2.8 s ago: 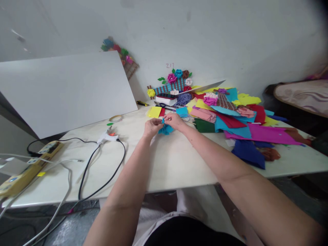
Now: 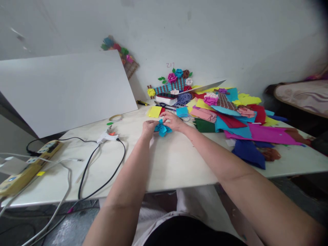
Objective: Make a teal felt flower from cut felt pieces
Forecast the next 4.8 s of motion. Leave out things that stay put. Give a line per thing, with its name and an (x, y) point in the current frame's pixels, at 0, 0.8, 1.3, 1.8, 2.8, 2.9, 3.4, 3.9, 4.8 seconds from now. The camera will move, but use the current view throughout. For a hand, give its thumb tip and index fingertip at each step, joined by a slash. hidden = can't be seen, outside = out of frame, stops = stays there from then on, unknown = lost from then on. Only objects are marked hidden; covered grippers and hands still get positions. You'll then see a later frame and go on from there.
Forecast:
left hand: (160, 122)/(159, 123) (160, 120)/(161, 121) (167, 126)/(162, 122) (165, 126)/(161, 123) (165, 126)/(163, 122) (166, 126)/(163, 123) (167, 127)/(165, 124) stops

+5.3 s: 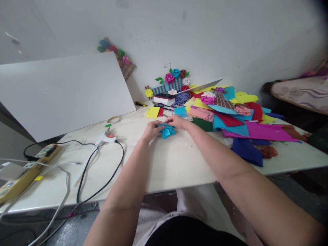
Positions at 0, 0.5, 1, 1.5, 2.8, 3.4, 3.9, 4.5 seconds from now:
right hand: (166, 126)/(164, 126) (166, 125)/(166, 126) (168, 119)/(164, 119) (165, 124)/(162, 123) (166, 123)/(165, 125) stops

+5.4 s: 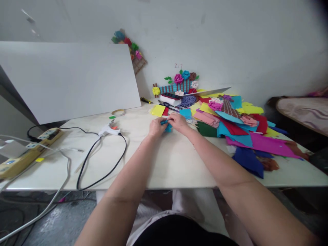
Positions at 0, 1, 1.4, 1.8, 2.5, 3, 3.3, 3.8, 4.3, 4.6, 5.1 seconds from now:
left hand: (166, 124)/(167, 120) (162, 122)/(165, 116) (163, 122)/(166, 117) (164, 123)/(162, 112) (162, 122)/(161, 124) (163, 121)/(161, 124) (162, 120)/(161, 123) (163, 120)/(161, 122) (164, 120)/(162, 121) (165, 117)/(164, 116) (169, 125)/(165, 123)

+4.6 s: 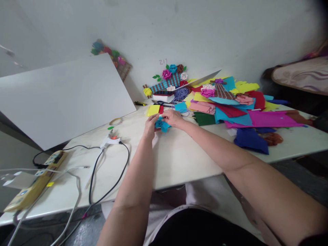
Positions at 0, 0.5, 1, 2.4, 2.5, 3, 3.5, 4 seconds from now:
left hand: (160, 116)/(159, 116) (165, 123)/(162, 122) (163, 120)/(159, 119) (166, 123)/(161, 119) (166, 123)/(161, 119) (167, 123)/(161, 118) (166, 123)/(162, 118) (166, 120)/(163, 118)
right hand: (163, 119)/(162, 119) (164, 119)/(161, 119) (168, 113)/(167, 114) (168, 116)/(166, 114) (168, 115)/(166, 114) (168, 115)/(167, 115) (167, 116)/(168, 117) (168, 117)/(167, 119)

